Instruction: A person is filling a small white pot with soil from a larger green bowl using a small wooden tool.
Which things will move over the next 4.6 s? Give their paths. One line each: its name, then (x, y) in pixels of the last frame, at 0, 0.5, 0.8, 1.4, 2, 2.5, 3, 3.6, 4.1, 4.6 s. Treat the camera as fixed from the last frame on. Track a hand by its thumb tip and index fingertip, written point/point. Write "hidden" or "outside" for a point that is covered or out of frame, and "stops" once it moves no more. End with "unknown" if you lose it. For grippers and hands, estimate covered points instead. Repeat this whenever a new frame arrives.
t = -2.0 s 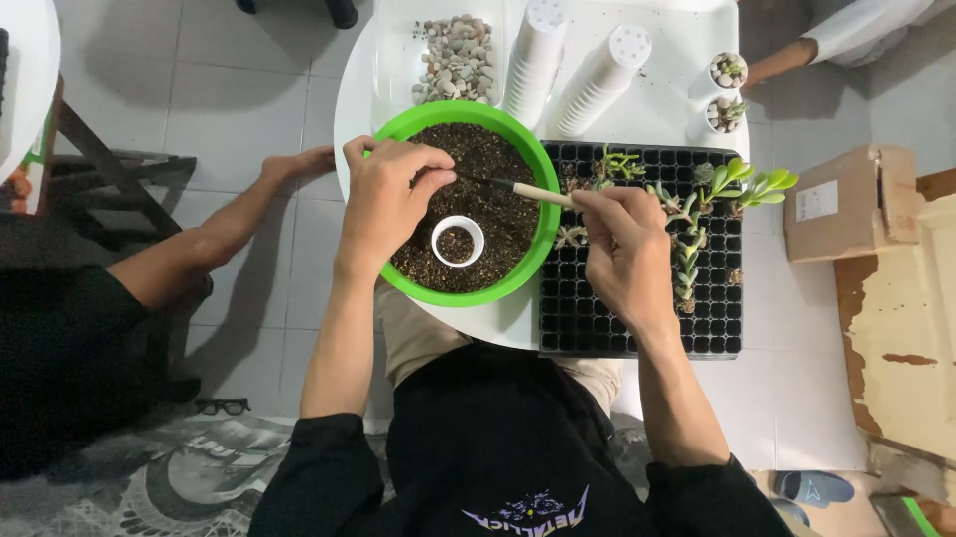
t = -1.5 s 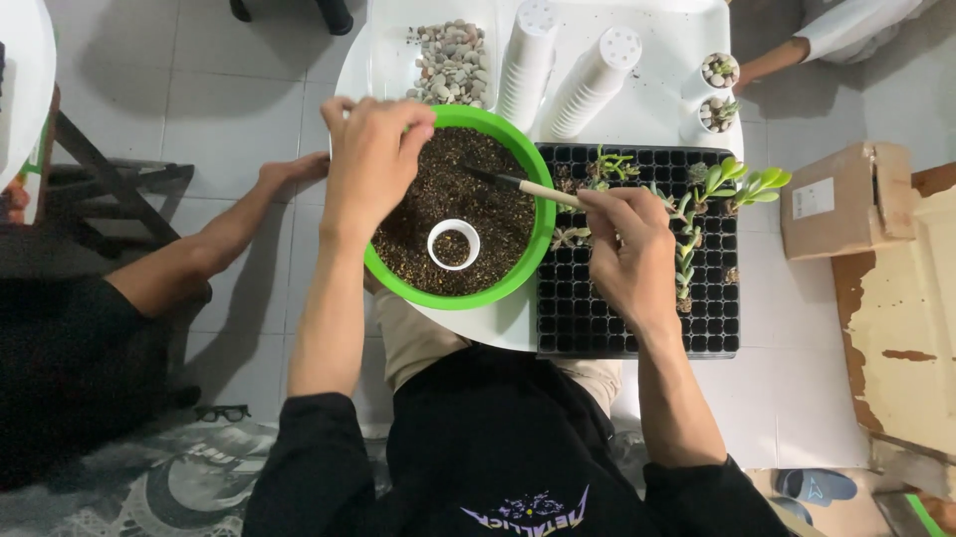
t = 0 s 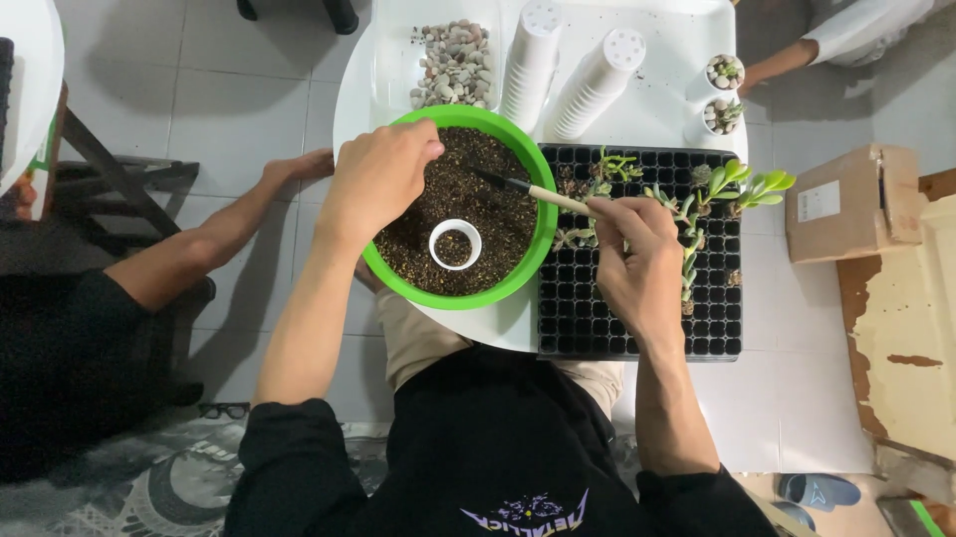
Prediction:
small trowel with black blade and wooden handle: (541, 192) (504, 190) (490, 190) (479, 187) (475, 187) (507, 170) (510, 184) (507, 193) (513, 187) (535, 183)
left hand: (431, 146)/(430, 161) (392, 166)/(410, 158) (389, 174)/(407, 174) (398, 188)/(402, 188) (402, 187)/(402, 189) (416, 164)/(417, 170) (431, 161)/(426, 170) (429, 161)/(423, 169) (425, 162)/(421, 172) (422, 75)/(429, 89)
right hand: (602, 218)/(587, 201) (569, 201)/(542, 192) (545, 190)/(527, 189) (538, 185)/(517, 187) (527, 183)/(512, 185) (571, 186)/(553, 177) (576, 205)/(557, 192) (578, 211)/(557, 199) (580, 205)/(564, 190) (595, 210)/(587, 191)

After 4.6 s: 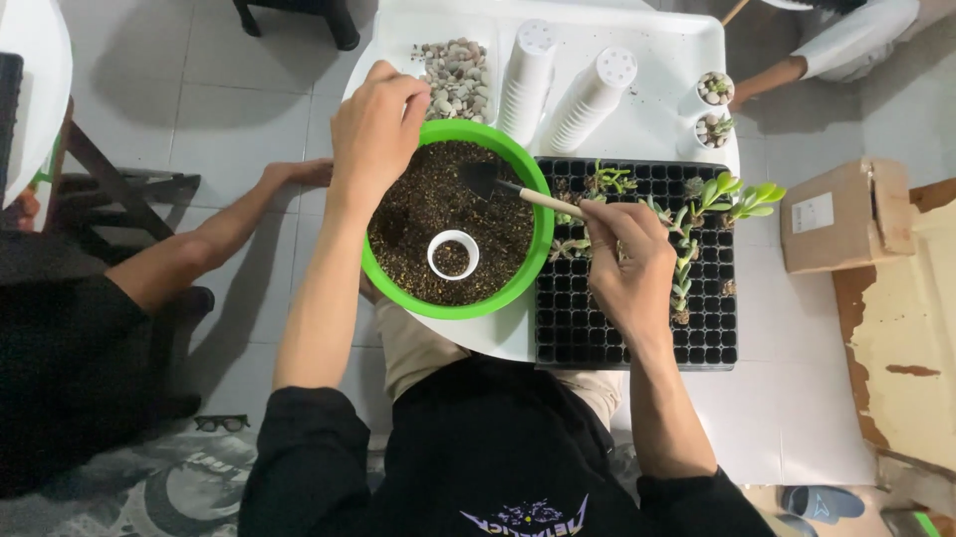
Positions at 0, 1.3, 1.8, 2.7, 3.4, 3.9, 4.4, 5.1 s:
small trowel with black blade and wooden handle: (532, 195) (549, 218) (545, 239) (515, 258) (541, 246) (536, 236) (519, 237) (528, 235)
small white pot with soil: (453, 255) (453, 255) (453, 255) (429, 222) (435, 220) (449, 236) stops
left hand: (422, 92)/(428, 105) (438, 188)/(420, 206) (398, 193)/(428, 181) (463, 247)/(425, 206) (469, 240)/(429, 197) (481, 259)/(442, 218) (480, 261)/(437, 216) (470, 253)/(438, 198)
right hand: (591, 222)/(582, 203) (590, 255)/(581, 249) (583, 261)/(579, 245) (549, 271)/(548, 264) (576, 264)/(576, 255) (579, 255)/(579, 243) (562, 258)/(562, 244) (563, 258)/(565, 247)

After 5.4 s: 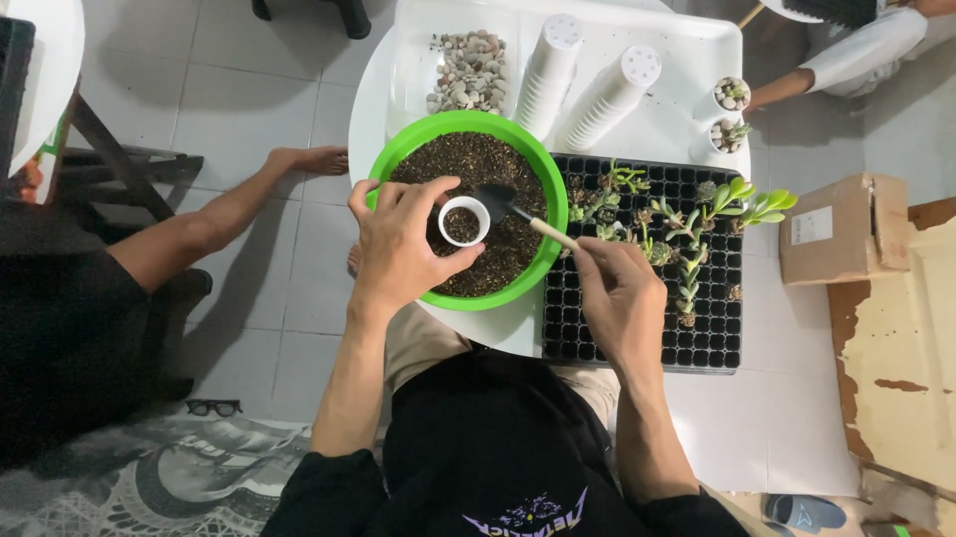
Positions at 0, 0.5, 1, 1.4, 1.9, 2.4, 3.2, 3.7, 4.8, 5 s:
small trowel with black blade and wooden handle: (541, 227) (537, 227) (506, 271) (519, 251) (522, 234) (523, 251) (544, 241) (523, 252) (577, 206) (571, 193)
small white pot with soil: (463, 222) (463, 218) (425, 183) (419, 182) (421, 182) (421, 182) (423, 182) (423, 180) (451, 220) (462, 235)
left hand: (482, 246)/(458, 184) (479, 242)/(461, 187) (450, 203)/(410, 151) (444, 205)/(396, 145) (447, 204)/(401, 151) (447, 204)/(406, 152) (447, 203)/(406, 153) (444, 203)/(406, 150) (476, 245)/(443, 198) (483, 256)/(454, 213)
right hand: (579, 252)/(578, 242) (576, 256)/(574, 243) (547, 285)/(544, 273) (559, 274)/(554, 263) (554, 257)/(560, 249) (564, 271)/(562, 262) (582, 264)/(583, 253) (562, 268)/(563, 257) (619, 236)/(618, 227) (608, 220)/(609, 211)

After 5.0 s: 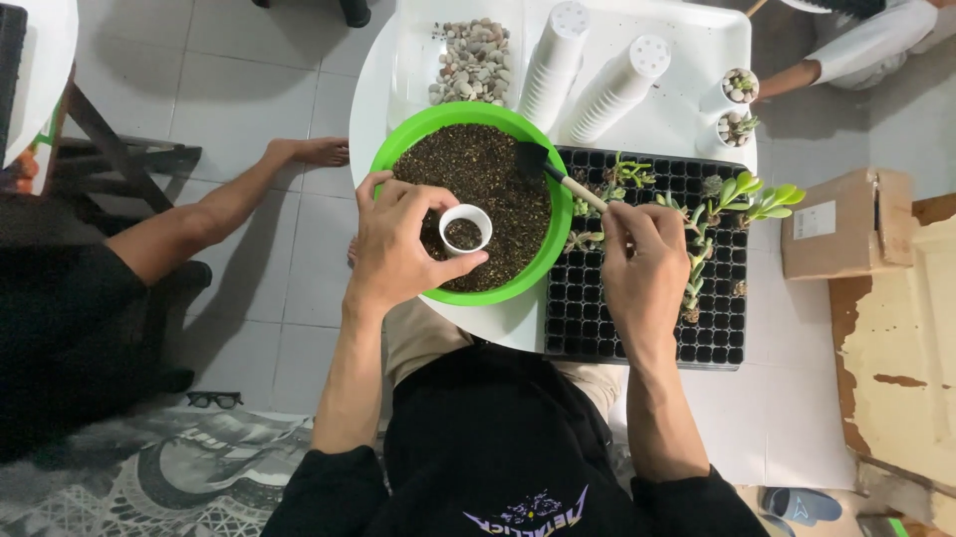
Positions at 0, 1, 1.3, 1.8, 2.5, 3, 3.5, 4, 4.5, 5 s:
small trowel with black blade and wooden handle: (575, 188) (551, 189) (562, 193) (565, 213) (541, 243) (533, 234) (576, 168) (564, 169) (553, 171) (553, 176)
left hand: (486, 251)/(456, 208) (481, 254)/(455, 187) (486, 264)/(464, 210) (484, 271)/(453, 176) (479, 264)/(463, 176) (478, 266)/(462, 178) (475, 259)/(460, 177) (473, 256)/(465, 172) (482, 264)/(463, 174) (483, 267)/(461, 177)
right hand: (613, 216)/(613, 206) (586, 214)/(586, 207) (603, 220)/(604, 211) (613, 236)/(613, 225) (596, 253)/(588, 241) (591, 239)/(577, 235) (629, 186)/(622, 180) (601, 189)/(596, 185) (590, 189)/(587, 185) (593, 191)/(586, 184)

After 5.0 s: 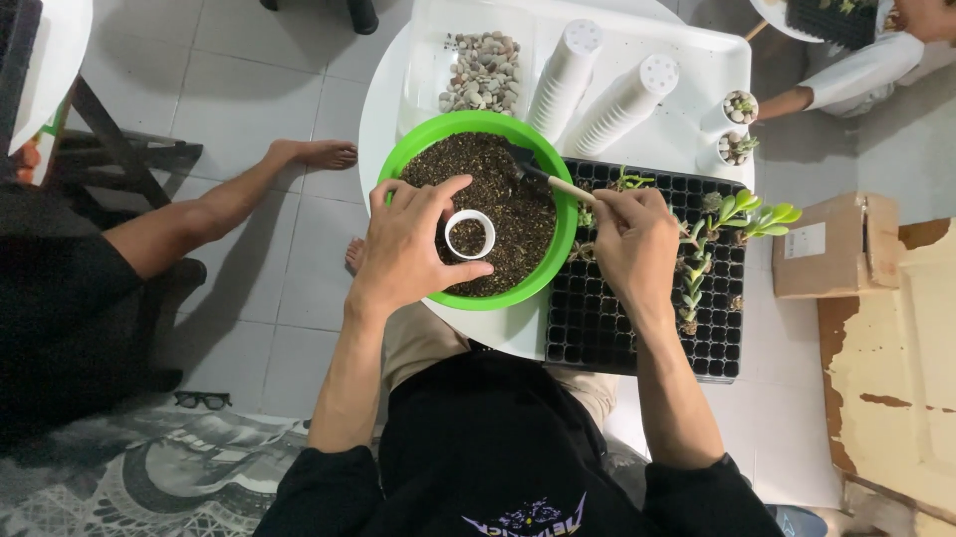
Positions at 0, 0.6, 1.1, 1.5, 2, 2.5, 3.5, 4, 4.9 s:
small trowel with black blade and wooden handle: (560, 185) (570, 205) (546, 235) (548, 232) (579, 200) (550, 227) (564, 249) (575, 234) (520, 238)
small white pot with soil: (469, 234) (469, 234) (469, 234) (469, 234) (469, 234) (468, 234) (453, 216) (448, 199) (432, 199)
left hand: (488, 271)/(471, 183) (484, 266)/(469, 182) (482, 264)/(467, 180) (479, 260)/(469, 181) (477, 260)/(467, 181) (475, 260)/(471, 184) (477, 243)/(448, 188) (476, 231)/(442, 164) (463, 228)/(424, 171)
right hand: (598, 202)/(591, 194) (614, 219)/(608, 209) (604, 234)/(593, 232) (610, 231)/(597, 227) (627, 222)/(619, 214) (592, 248)/(591, 237) (612, 264)/(604, 250) (617, 254)/(611, 243) (565, 261)/(558, 254)

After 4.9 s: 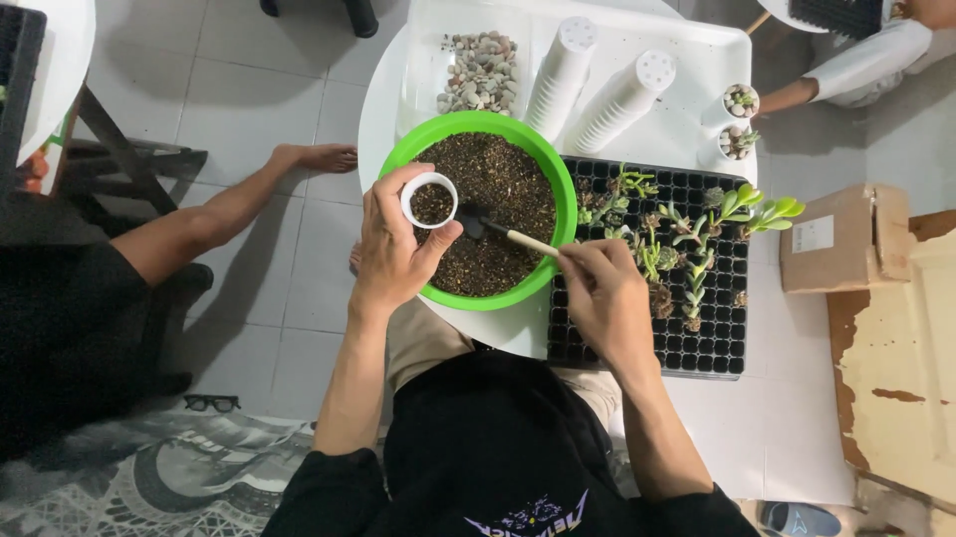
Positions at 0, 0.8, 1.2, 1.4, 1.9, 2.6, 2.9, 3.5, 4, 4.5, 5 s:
small trowel with black blade and wooden handle: (518, 237) (521, 243) (521, 197) (540, 191) (537, 180) (529, 176) (489, 184) (492, 249) (495, 241) (565, 217) (546, 198)
right hand: (564, 259)/(557, 252) (569, 260)/(563, 252) (563, 222)/(561, 214) (578, 221)/(576, 215) (574, 208)/(573, 203) (564, 205)/(563, 204) (527, 208)/(527, 204) (541, 252)/(532, 248) (546, 243)/(538, 236) (614, 237)/(609, 232) (587, 225)/(581, 220)

